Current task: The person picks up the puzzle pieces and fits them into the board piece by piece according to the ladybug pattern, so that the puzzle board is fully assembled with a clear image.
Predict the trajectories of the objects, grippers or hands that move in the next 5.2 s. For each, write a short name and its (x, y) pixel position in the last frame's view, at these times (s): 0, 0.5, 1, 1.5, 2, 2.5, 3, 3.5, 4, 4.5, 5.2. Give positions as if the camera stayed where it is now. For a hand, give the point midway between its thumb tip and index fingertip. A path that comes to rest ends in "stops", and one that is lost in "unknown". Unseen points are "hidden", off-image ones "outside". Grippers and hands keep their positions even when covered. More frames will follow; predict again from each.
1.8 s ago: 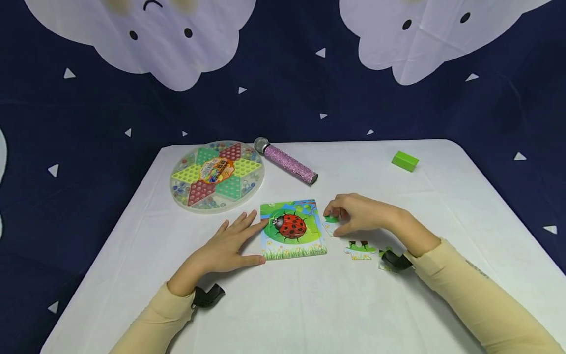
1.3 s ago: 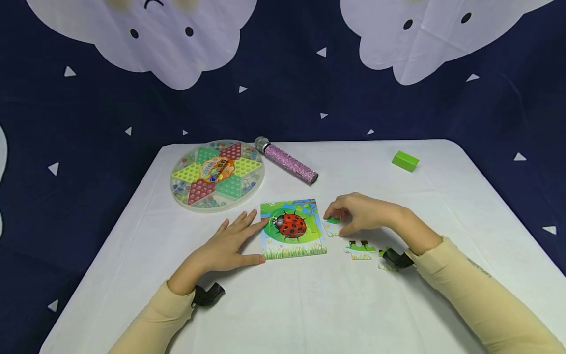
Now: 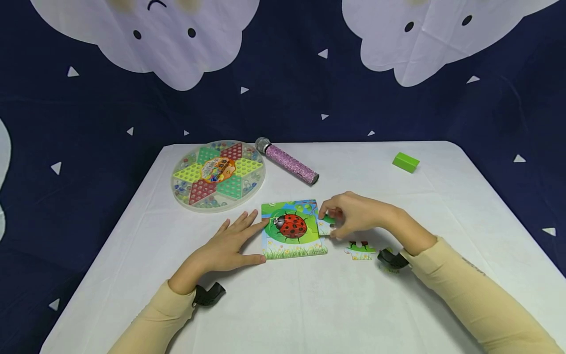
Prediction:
white and dark green puzzle piece: (326, 226) (316, 228) (307, 233) (296, 237) (290, 239) (285, 241) (276, 244) stops
right hand: (327, 231) (317, 232) (308, 236) (298, 241) (292, 243) (288, 245) (281, 248) (278, 249) stops

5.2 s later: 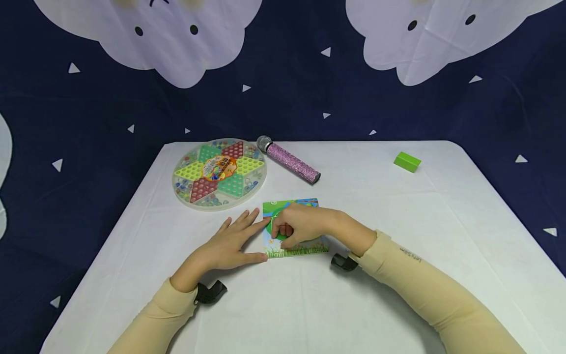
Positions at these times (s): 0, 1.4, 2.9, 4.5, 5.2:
right hand: (279, 245) (289, 241) (354, 249) stops

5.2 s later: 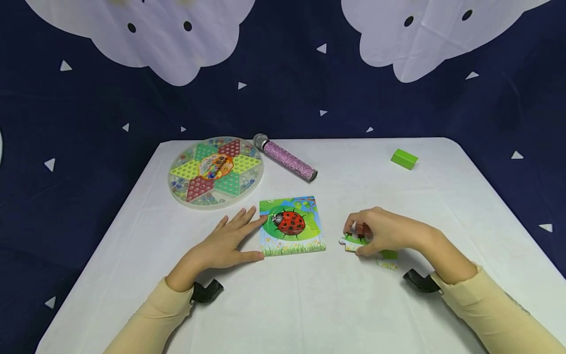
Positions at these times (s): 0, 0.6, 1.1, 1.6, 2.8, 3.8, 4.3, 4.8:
puzzle piece with ladybug legs: (356, 242) (348, 237) (337, 235) (327, 236) (308, 238) (296, 240) stops
right hand: (354, 247) (347, 241) (337, 239) (328, 239) (307, 241) (296, 243) (297, 243) (291, 244)

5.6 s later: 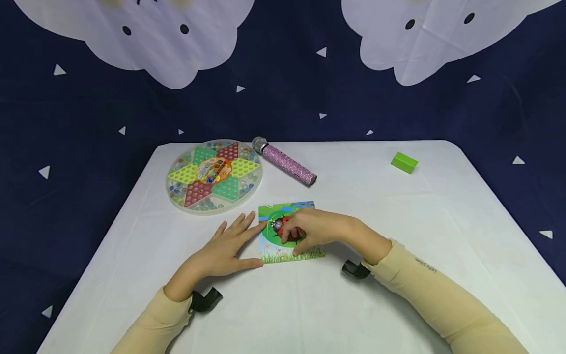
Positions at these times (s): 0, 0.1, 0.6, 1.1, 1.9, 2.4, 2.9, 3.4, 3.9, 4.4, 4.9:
right hand: (290, 252) (290, 252) (290, 251) (291, 248) (327, 236) (352, 235) (370, 245) (378, 260) (384, 266) (385, 268) (380, 264)

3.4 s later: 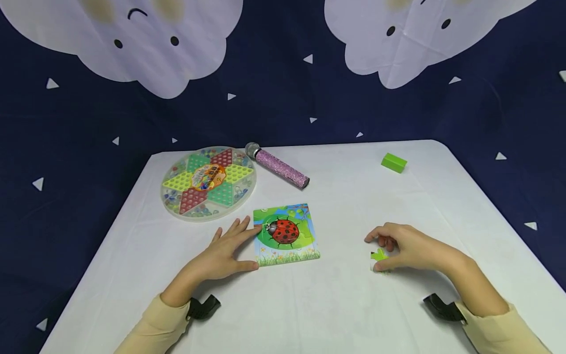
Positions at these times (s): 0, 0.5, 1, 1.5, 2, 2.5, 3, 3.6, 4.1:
lime green and white puzzle piece: (380, 261) (380, 261) (382, 261) (374, 257) (355, 246) (334, 241) (323, 241) (313, 244) hidden
right hand: (371, 257) (377, 263) (378, 265) (373, 261) (355, 250) (335, 245) (322, 244) (313, 248) unknown

